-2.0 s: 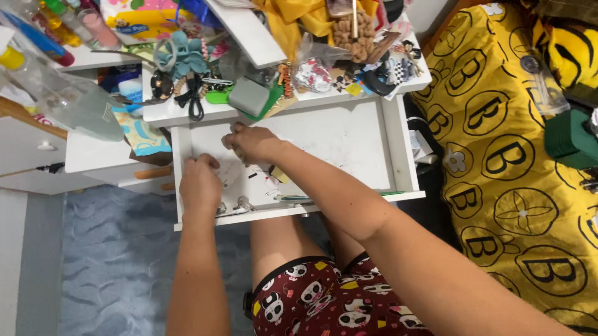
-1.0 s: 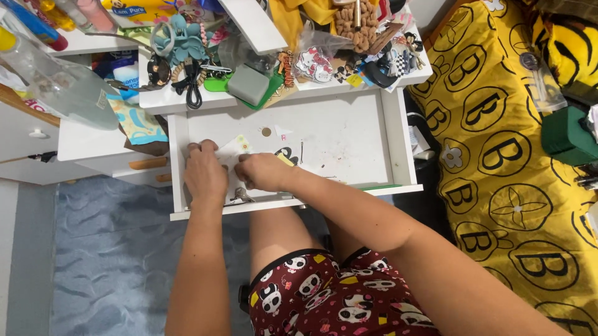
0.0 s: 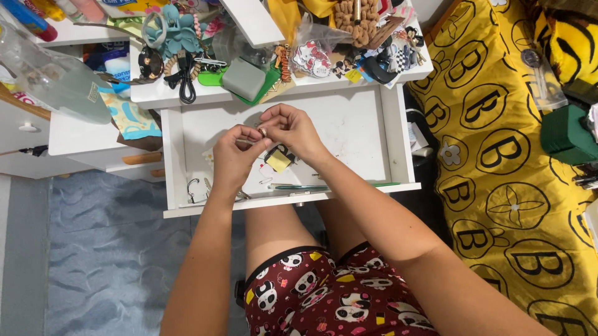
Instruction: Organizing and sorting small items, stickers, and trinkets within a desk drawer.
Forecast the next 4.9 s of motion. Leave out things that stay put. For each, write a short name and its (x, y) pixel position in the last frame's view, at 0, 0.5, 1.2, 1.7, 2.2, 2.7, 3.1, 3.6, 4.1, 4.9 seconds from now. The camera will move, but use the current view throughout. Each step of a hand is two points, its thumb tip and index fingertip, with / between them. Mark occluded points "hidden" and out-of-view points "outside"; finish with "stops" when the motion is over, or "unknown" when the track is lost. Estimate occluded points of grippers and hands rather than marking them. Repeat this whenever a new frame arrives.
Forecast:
left hand: (269, 142)/(259, 138) (239, 130)/(234, 132) (239, 130)/(235, 133) (239, 131)/(235, 134) (243, 131)/(239, 133) (246, 129)/(241, 131) (249, 129)/(244, 130) (256, 133)/(259, 133) (285, 138)/(289, 139) (271, 133)/(271, 132)
right hand: (266, 128)/(264, 119) (278, 123)/(275, 119) (272, 128)/(274, 124) (266, 125)/(264, 125) (267, 126)/(268, 119) (263, 118)/(262, 112) (322, 108)/(320, 98) (346, 63)/(341, 57) (298, 144)/(298, 133) (348, 81)/(349, 75)

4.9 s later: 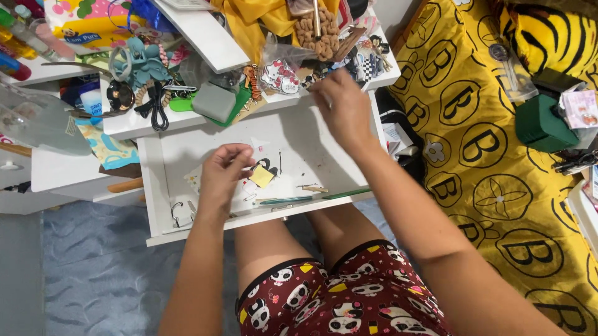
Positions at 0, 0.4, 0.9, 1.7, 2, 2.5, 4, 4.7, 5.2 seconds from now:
left hand: (248, 151)/(248, 150) (237, 157)/(234, 155) (239, 161)/(234, 158) (224, 157)/(227, 155) (186, 155)/(187, 154) (185, 153)/(186, 153) (445, 162)/(442, 147) (569, 256)/(572, 241) (364, 175)/(362, 164)
right hand: (316, 95)/(315, 89) (315, 81)/(318, 79) (275, 173)/(274, 173) (232, 152)/(231, 150) (227, 206)/(218, 199) (217, 179)/(210, 174) (459, 154)/(443, 141) outside (401, 135)/(403, 129)

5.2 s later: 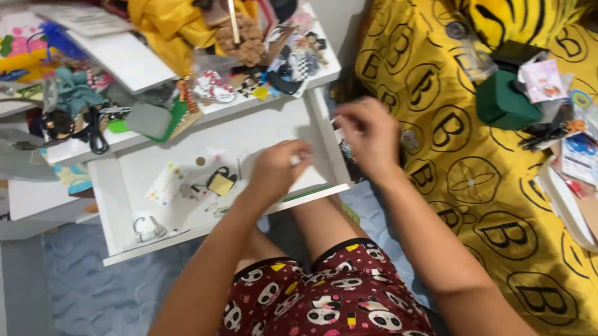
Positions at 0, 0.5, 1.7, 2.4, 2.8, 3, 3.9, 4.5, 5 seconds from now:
gold hair clip: hidden (252, 208) (252, 208) (252, 208) (250, 212) (241, 196) hidden hidden hidden
left hand: (311, 162)/(310, 151) (254, 172)/(253, 164) (523, 213)/(525, 204) (232, 197)/(229, 191) (242, 202)/(239, 195) (258, 199)/(253, 188) (238, 181)/(239, 175) (233, 198)/(230, 192) (234, 187)/(232, 189)
right hand: (342, 118)/(343, 112) (248, 83)/(250, 80) outside (276, 215)/(273, 207) (272, 205)/(275, 201) (263, 190)/(261, 190) (307, 94)/(303, 89) (278, 194)/(279, 195) (273, 201)/(277, 196)

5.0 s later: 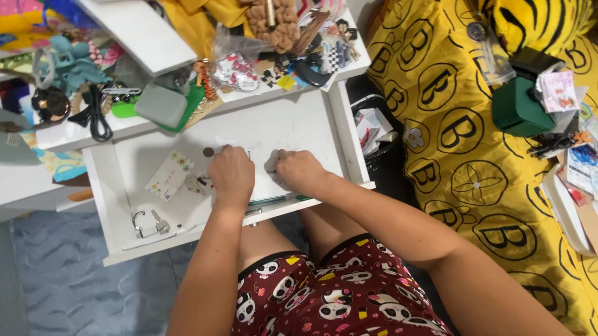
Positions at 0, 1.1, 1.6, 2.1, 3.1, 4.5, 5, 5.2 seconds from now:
black bobby pin: (249, 155) (277, 129) (271, 117) hidden hidden hidden hidden hidden
left hand: (243, 159)/(240, 161) (279, 137)/(279, 135) (274, 125)/(278, 121) (195, 145)/(197, 139) (197, 186)/(192, 177) (146, 186)/(134, 178) (147, 185)/(135, 178) (152, 184)/(140, 177)
right hand: (282, 175)/(286, 170) (286, 141)/(288, 142) (290, 133)/(282, 134) (164, 104)/(160, 97) (214, 183)/(204, 169) (93, 92)/(89, 88) (190, 187)/(175, 173) (201, 188)/(189, 177)

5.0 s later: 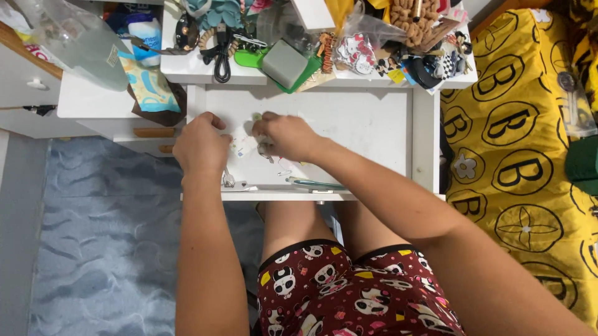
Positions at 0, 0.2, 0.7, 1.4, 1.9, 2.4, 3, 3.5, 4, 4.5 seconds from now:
white card with flower print: (241, 142) (241, 142) (241, 142) (241, 142) (241, 142) (241, 142) (241, 142) (248, 134) (263, 115) (283, 120)
small silver key: (264, 151) (263, 150) (267, 145) (266, 138) (258, 122) hidden hidden hidden hidden hidden
left hand: (229, 140)/(219, 130) (233, 141)/(224, 130) (244, 148)/(247, 138) (252, 143)/(249, 142) (271, 141)/(268, 127) (260, 130)/(247, 119) (234, 146)/(220, 133) (237, 151)/(220, 133) (259, 129)/(245, 117) (271, 139)/(269, 127)
right hand: (267, 153)/(257, 136) (271, 157)/(264, 143) (273, 150)/(270, 138) (278, 145)/(274, 138) (269, 117)/(269, 115) (212, 40)/(210, 35) (272, 122)/(271, 115) (289, 138)/(286, 125) (291, 165)/(280, 156) (307, 143)/(300, 136)

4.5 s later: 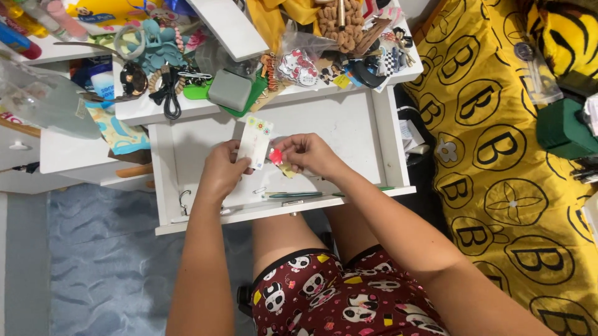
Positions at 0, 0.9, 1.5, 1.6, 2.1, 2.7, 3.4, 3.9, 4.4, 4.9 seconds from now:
white card with flower print: (255, 142) (282, 139) (299, 150) (313, 154) (352, 136) (500, 105) hidden hidden hidden hidden
small yellow paper square: (289, 170) (289, 170) (289, 170) (289, 170) (289, 170) (289, 170) (289, 170) (289, 170) (289, 170) (280, 159)
small red trinket: (276, 156) (290, 140) (345, 145) (358, 142) (401, 120) hidden hidden hidden hidden hidden
thin dark hairpin: hidden hidden hidden hidden hidden hidden hidden hidden (275, 146) (284, 138)
left hand: (249, 160)/(246, 149) (269, 146)/(274, 147) (284, 146)/(275, 142) (286, 144)/(278, 132) (312, 132)/(308, 122) (484, 110)/(484, 90) (311, 149)/(305, 143) (272, 158)/(267, 150) (270, 161)/(261, 146) (283, 156)/(275, 155)
right hand: (284, 159)/(277, 153) (295, 144)/(296, 144) (354, 149)/(352, 145) (366, 148)/(363, 139) (404, 126)/(401, 118) (506, 125)/(511, 109) (456, 127)/(453, 116) (294, 176)/(286, 151) (295, 162)/(299, 147) (290, 147)/(289, 129)

